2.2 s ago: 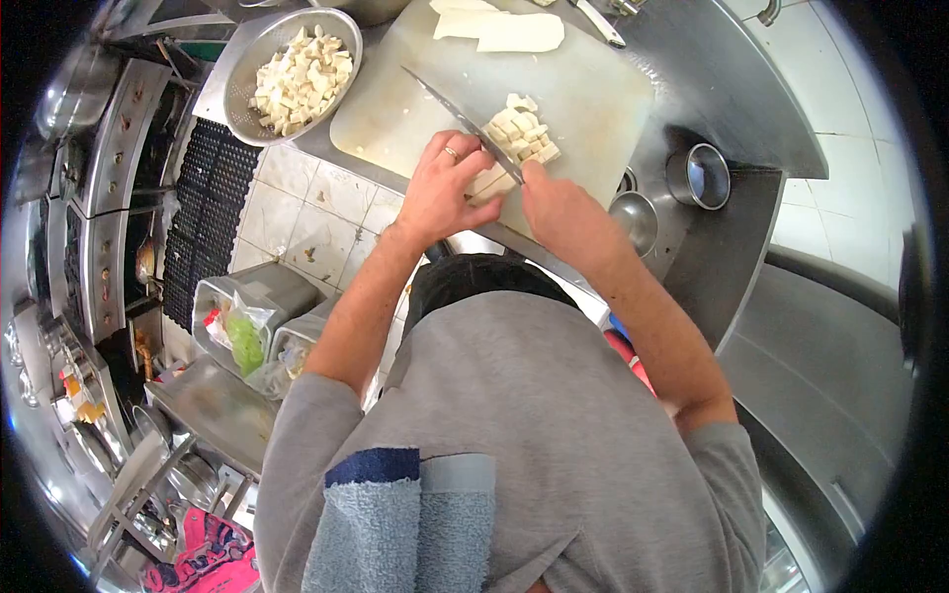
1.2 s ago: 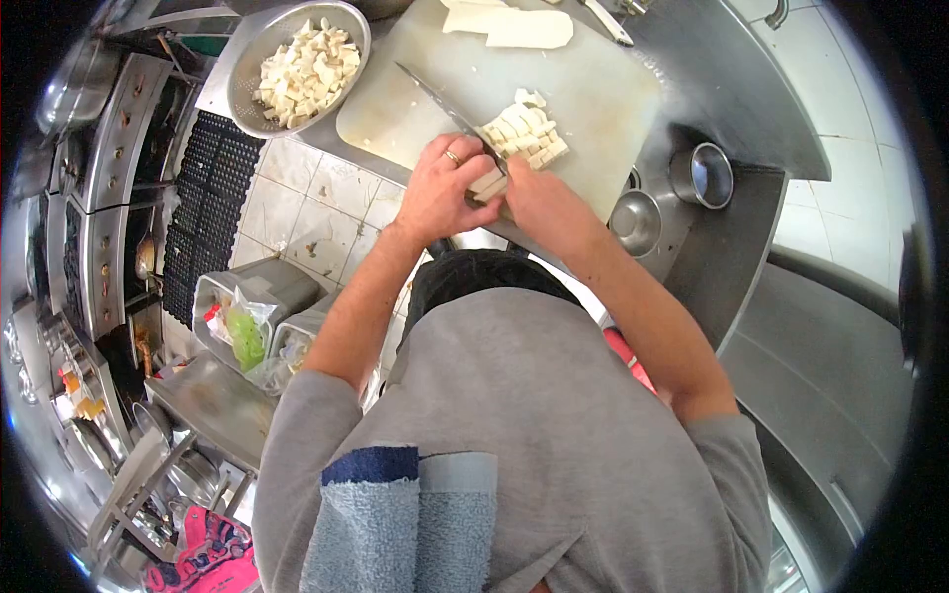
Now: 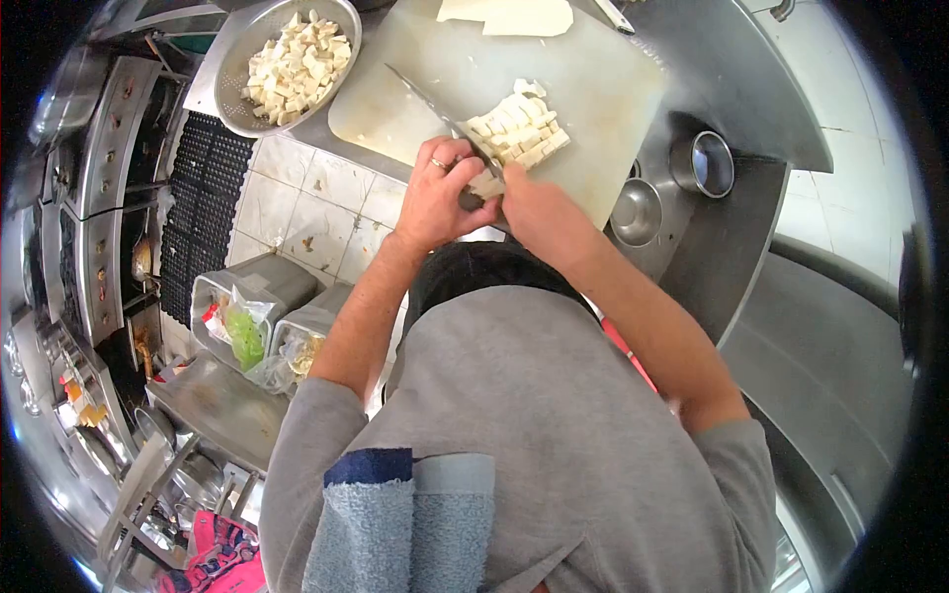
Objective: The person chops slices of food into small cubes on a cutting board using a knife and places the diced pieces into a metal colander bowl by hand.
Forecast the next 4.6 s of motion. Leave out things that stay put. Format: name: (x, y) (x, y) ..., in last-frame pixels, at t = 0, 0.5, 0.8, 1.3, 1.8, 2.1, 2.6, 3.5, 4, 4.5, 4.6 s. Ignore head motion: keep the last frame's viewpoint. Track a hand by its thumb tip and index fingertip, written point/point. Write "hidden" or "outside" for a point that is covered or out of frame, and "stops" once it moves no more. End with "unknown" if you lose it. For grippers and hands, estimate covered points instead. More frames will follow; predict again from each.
large knife with orange handle: (460, 132) (488, 120) (497, 111) (494, 111) (494, 110) (495, 111) (498, 114) (489, 117) (485, 119) (521, 98) (533, 85)
bunch of white food strips and cubes: (513, 136) (529, 124) (539, 119) stops
left hand: (490, 199)/(483, 168) (487, 197)/(478, 168) (488, 199)/(477, 170) (512, 166)/(502, 133) (500, 158)/(491, 147) (497, 149)/(492, 143) (494, 151)/(478, 131) (489, 159)/(488, 139) (491, 159)/(487, 141) (480, 149)/(476, 136) (482, 146)/(483, 137)
right hand: (508, 203)/(521, 191) (536, 164)/(544, 158) (540, 160)/(549, 156) (541, 169)/(545, 163) (536, 166)/(545, 160) (536, 170)/(544, 162) (543, 164)/(548, 156) (541, 183)/(545, 173) (527, 173)/(535, 165) (553, 140)/(558, 132) (568, 139)/(572, 138)

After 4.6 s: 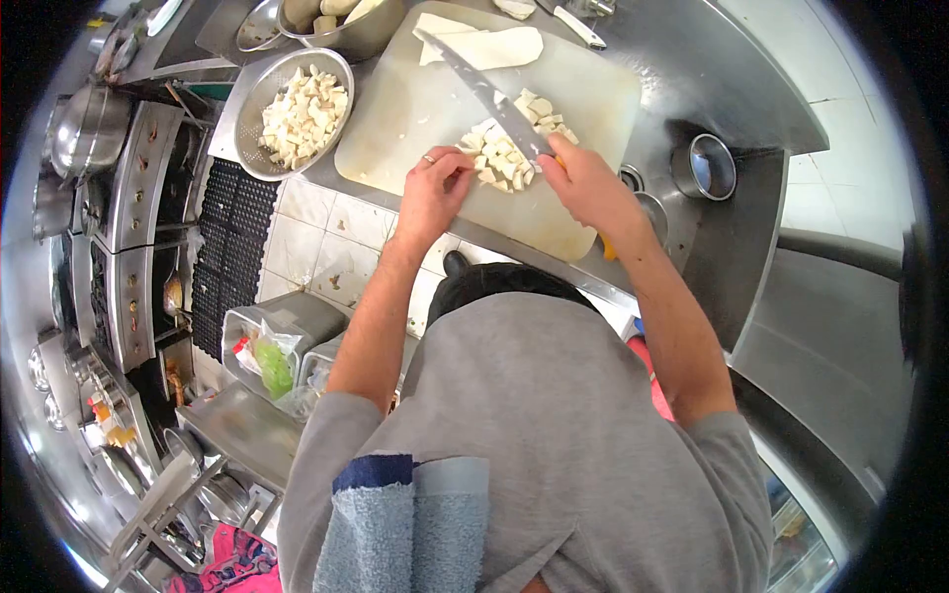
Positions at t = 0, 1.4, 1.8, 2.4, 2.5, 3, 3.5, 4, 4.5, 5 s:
large knife with orange handle: (504, 113) (566, 165) (609, 194) (633, 234) (632, 234) (577, 245) (529, 239) (530, 222) (398, 154) (417, 124)
bunch of white food strips and cubes: (516, 141) (541, 127) (543, 132) (546, 136) (545, 135) (551, 129) (537, 119) (531, 123) (521, 119) (521, 119)
left hand: (469, 175)/(469, 166) (534, 175)/(575, 147) (524, 170)/(542, 118) (576, 209)/(537, 143) (555, 185)/(509, 126) (563, 163)/(528, 109) (527, 136)/(506, 114) (508, 117)/(491, 103) (339, 61)/(321, 55) (272, 67)/(278, 80)
right hand: (541, 157)/(548, 156) (589, 218)/(607, 179) (633, 250)/(652, 209) (645, 286)/(641, 263) (644, 279)/(636, 261) (584, 267)/(576, 260) (537, 269)/(528, 248) (539, 264)/(539, 235) (424, 200)/(430, 166) (448, 172)/(450, 145)

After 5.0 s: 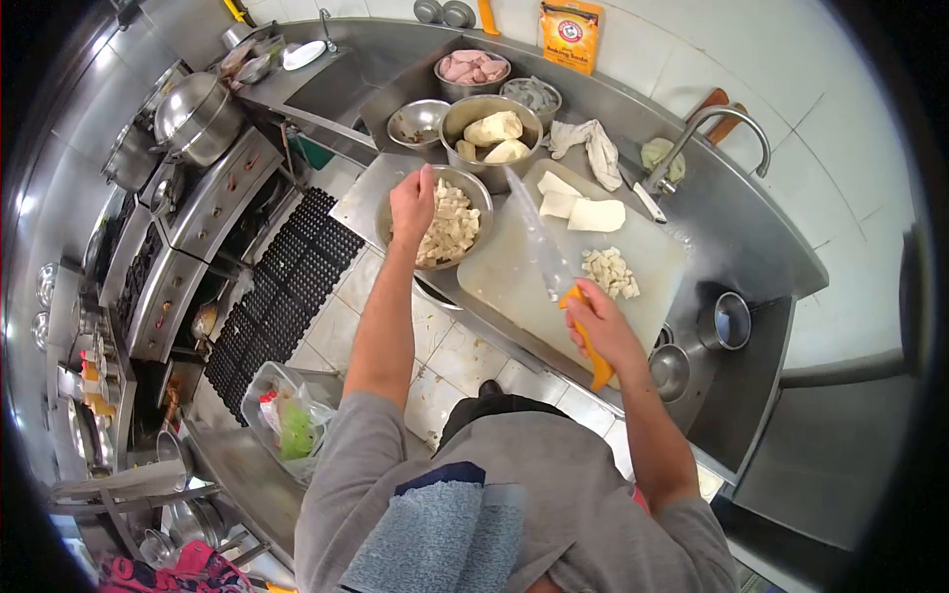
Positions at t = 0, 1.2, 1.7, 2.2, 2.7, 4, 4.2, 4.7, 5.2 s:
large knife with orange handle: (550, 264) (662, 359) (642, 359) (622, 355) (612, 335) (671, 341) (639, 332) (641, 361) (603, 354)
bunch of white food strips and cubes: (608, 273) (608, 291) (612, 296) (619, 280) (614, 278) (599, 286) (599, 286) (603, 297) (607, 295)
left hand: (436, 172)/(432, 184) (612, 265)/(613, 252) (606, 315)/(597, 269) (624, 293)/(619, 270) (618, 278)/(617, 266) (437, 195)/(429, 182) (506, 222)/(507, 203) (604, 305)/(607, 277) (610, 284)/(610, 270)
right hand: (567, 304)/(565, 285) (665, 399)/(662, 382) (651, 390)/(643, 376) (622, 381)/(616, 372) (607, 372)/(607, 355) (662, 373)/(670, 352) (639, 384)/(644, 359) (652, 396)/(643, 384) (601, 388)/(597, 373)

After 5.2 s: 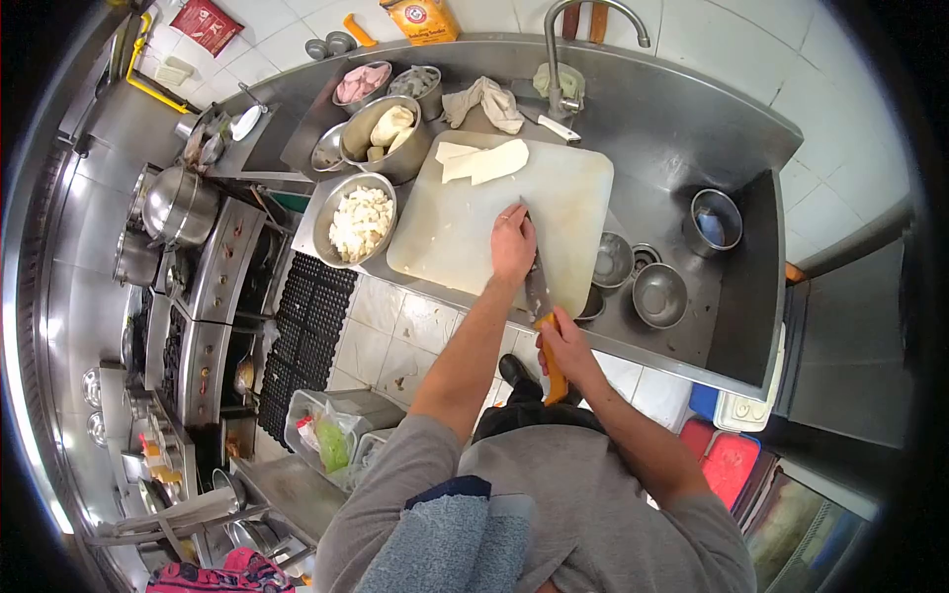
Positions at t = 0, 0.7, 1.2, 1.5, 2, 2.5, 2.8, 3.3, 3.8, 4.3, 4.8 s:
large knife with orange handle: (537, 291) (401, 252) (510, 222) (568, 247) (587, 253) (598, 269) (598, 267) (501, 234) (496, 242) (502, 243) (499, 249)
large white food slice: (500, 162) (500, 162) (500, 162) (500, 162) (502, 159) (513, 175) (499, 251) (500, 259) stops
left hand: (526, 220)/(524, 207) (372, 177)/(371, 171) (333, 183)/(340, 193) (336, 195)/(335, 203) (499, 174)/(494, 151) (498, 184)/(505, 174) (484, 251)/(494, 244) (487, 272)/(488, 263) (494, 273)/(477, 223) stops
right hand: (542, 325)/(540, 311) (416, 286)/(419, 266) (526, 259)/(528, 242) (590, 287)/(592, 274) (614, 286)/(615, 271) (624, 306)/(624, 292) (624, 307)/(624, 293) (536, 272)/(536, 254) (529, 270)/(535, 260) (533, 271)/(540, 261) (531, 282)/(539, 269)

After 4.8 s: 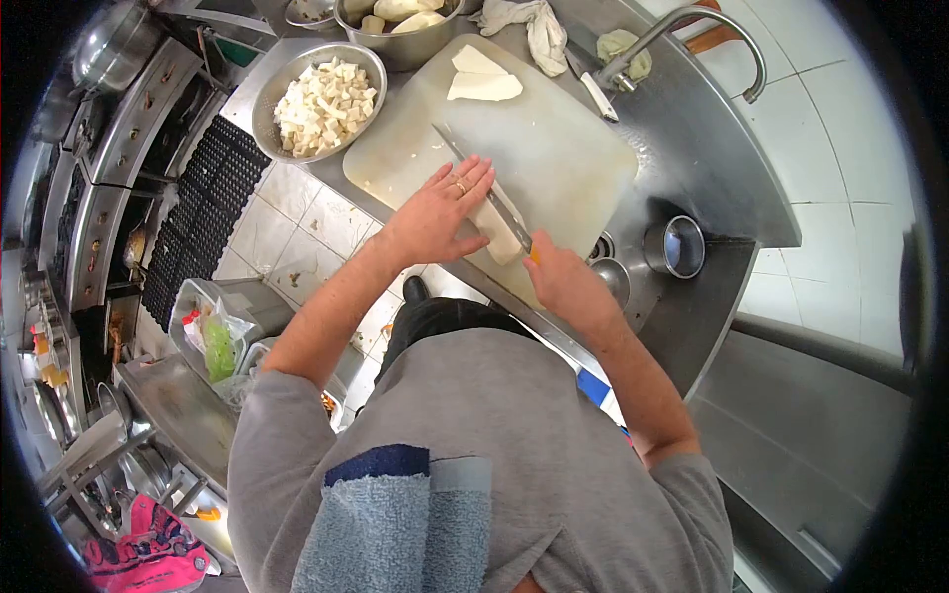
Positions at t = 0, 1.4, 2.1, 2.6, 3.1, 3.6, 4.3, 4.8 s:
large knife with orange handle: (501, 209) (493, 208) (486, 212) (588, 249) (552, 218) (545, 213) (541, 204) (526, 201)
large white food slice: (498, 227) (493, 219) (499, 214) (517, 217) (524, 210) stops
left hand: (483, 238)/(493, 171) (472, 234)/(481, 163) (462, 239)/(479, 175) (489, 223)/(522, 196) (518, 227)/(518, 190) (515, 226)/(520, 191) (516, 225)/(517, 193) (511, 226)/(512, 196)
right hand: (526, 263)/(539, 252) (520, 254)/(533, 238) (504, 268)/(520, 252) (588, 288)/(593, 285) (564, 284)/(572, 276) (564, 271)/(572, 270) (562, 261)/(572, 260) (544, 257)/(552, 254)

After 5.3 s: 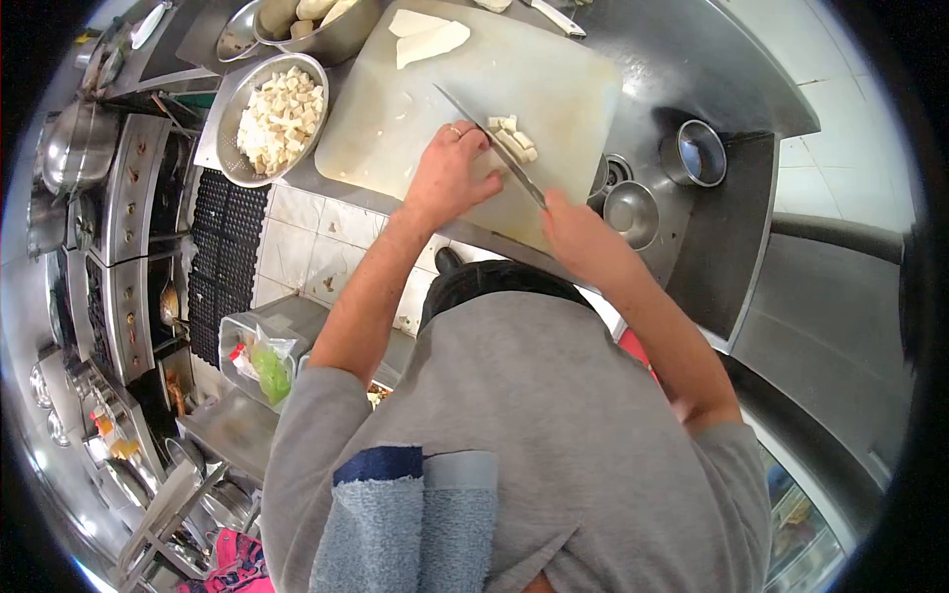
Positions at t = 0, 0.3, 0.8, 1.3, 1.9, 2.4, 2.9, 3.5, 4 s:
large knife with orange handle: (504, 154) (497, 149) (488, 149) (479, 148) (470, 153) (460, 154) (467, 184) (525, 139) (526, 234)
large white food slice: (501, 150) (504, 151) (499, 152) (491, 155) (482, 158) (478, 157) (471, 157) (496, 150) (536, 123)
left hand: (494, 176)/(484, 148) (491, 180)/(478, 151) (484, 182)/(471, 156) (478, 184)/(465, 158) (470, 191)/(454, 167) (465, 192)/(452, 168) (455, 198)/(444, 174) (478, 165)/(477, 153) (424, 54)/(424, 30)
right hand: (543, 215)/(552, 208) (541, 201)/(552, 194) (530, 197)/(541, 191) (519, 197)/(531, 190) (511, 200)/(524, 193) (498, 197)/(511, 195) (507, 239)/(518, 228) (558, 194)/(569, 194) (573, 268)/(575, 255)

